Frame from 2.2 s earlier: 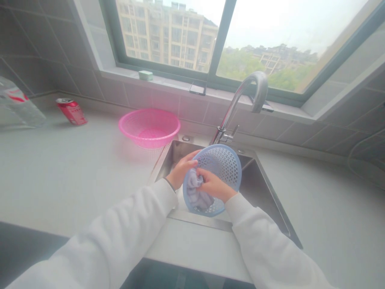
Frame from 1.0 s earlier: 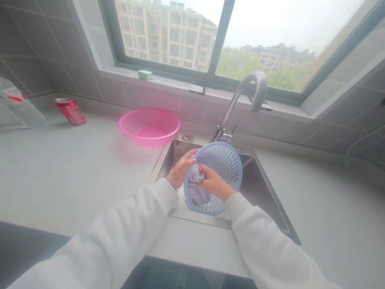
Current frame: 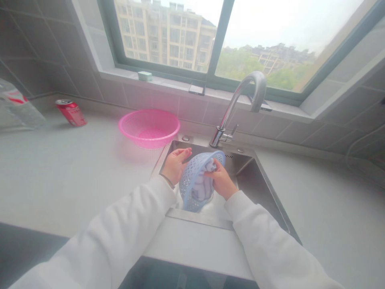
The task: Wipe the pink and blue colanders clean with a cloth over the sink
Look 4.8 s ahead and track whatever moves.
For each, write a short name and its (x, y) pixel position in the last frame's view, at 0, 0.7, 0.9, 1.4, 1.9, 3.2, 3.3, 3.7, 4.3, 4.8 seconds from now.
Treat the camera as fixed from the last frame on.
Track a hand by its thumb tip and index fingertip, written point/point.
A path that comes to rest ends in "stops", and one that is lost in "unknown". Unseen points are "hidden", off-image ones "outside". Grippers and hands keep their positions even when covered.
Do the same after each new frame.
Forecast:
blue plastic colander: (200, 178) (195, 178) (197, 177) (213, 164) (219, 175) (217, 177) (215, 180) (216, 178) (213, 182) (213, 180)
pale lavender cloth: (204, 183) (203, 185) (204, 183) (206, 177) (207, 171) (200, 184) (199, 191) (200, 188) (197, 192) (198, 189)
left hand: (191, 149)/(188, 149) (171, 139)/(174, 158) (180, 142)/(185, 157) (214, 186)/(208, 152) (206, 168)/(207, 152) (203, 159)/(207, 152) (202, 158)/(206, 153) (204, 160)/(207, 153) (203, 159)/(204, 156) (202, 164)/(203, 151)
right hand: (202, 174)/(206, 164) (201, 175)/(205, 165) (203, 172)/(209, 164) (209, 166)/(213, 157) (206, 167)/(211, 158) (199, 177)/(202, 171) (196, 183)/(199, 178) (197, 180)/(199, 176) (195, 184)/(198, 180) (196, 181)/(200, 175)

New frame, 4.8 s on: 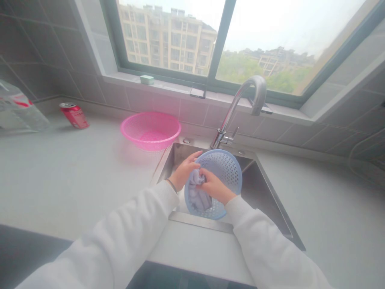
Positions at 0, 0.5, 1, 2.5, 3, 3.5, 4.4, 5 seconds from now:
blue plastic colander: (214, 182) (213, 181) (215, 175) (217, 181) (219, 182) (220, 181) (216, 176) (206, 167)
pale lavender cloth: (199, 191) (199, 188) (202, 189) (216, 166) (208, 176) (205, 178) (202, 189) (193, 175)
right hand: (197, 184)/(201, 177) (195, 183)/(201, 177) (198, 181)/(202, 175) (215, 162)/(222, 158) (208, 169)/(212, 163) (204, 171)/(208, 167) (200, 185)/(198, 179) (195, 185)/(190, 169)

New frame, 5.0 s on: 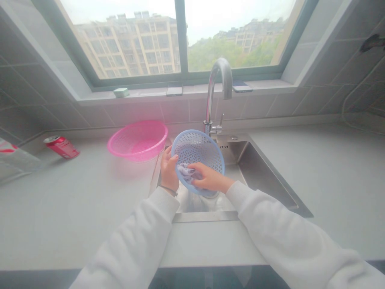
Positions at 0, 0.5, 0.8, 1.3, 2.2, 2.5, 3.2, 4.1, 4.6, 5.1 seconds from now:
blue plastic colander: (198, 162) (211, 168) (212, 168) (203, 168) (204, 169) (202, 168) (206, 174) (213, 172) (213, 165) (207, 170)
pale lavender cloth: (189, 173) (200, 180) (198, 167) (204, 188) (202, 187) (202, 185) (213, 155) (213, 160) (203, 163) (211, 157)
left hand: (178, 155)/(175, 146) (191, 161)/(190, 148) (194, 161)/(193, 148) (188, 158)/(188, 147) (188, 160)/(190, 149) (186, 158)/(189, 148) (203, 169)/(190, 153) unknown
right hand: (193, 183)/(185, 168) (199, 174)/(195, 165) (197, 168)/(197, 154) (203, 187)/(191, 180) (197, 186)/(189, 178) (198, 186)/(190, 178) (215, 149)/(219, 146) (214, 150)/(211, 154) (200, 163)/(199, 152) (205, 159)/(208, 148)

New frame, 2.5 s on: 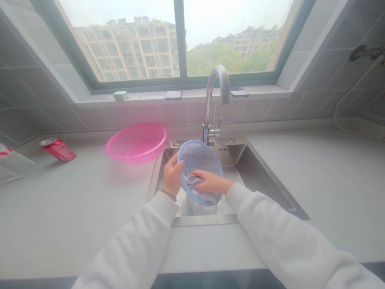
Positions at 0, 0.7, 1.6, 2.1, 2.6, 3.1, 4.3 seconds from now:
blue plastic colander: (200, 171) (205, 177) (212, 176) (212, 169) (206, 173) (205, 169) (209, 166)
pale lavender cloth: (201, 189) (211, 158) (212, 164) (202, 167) (210, 160) (200, 185) (196, 161)
left hand: (185, 162)/(187, 152) (201, 172)/(189, 156) unknown
right hand: (196, 190)/(189, 181) (214, 153)/(218, 150) (213, 154)/(209, 157) (198, 167)/(198, 155) (204, 163)/(207, 151) (198, 179)/(194, 164) (194, 175)/(191, 163)

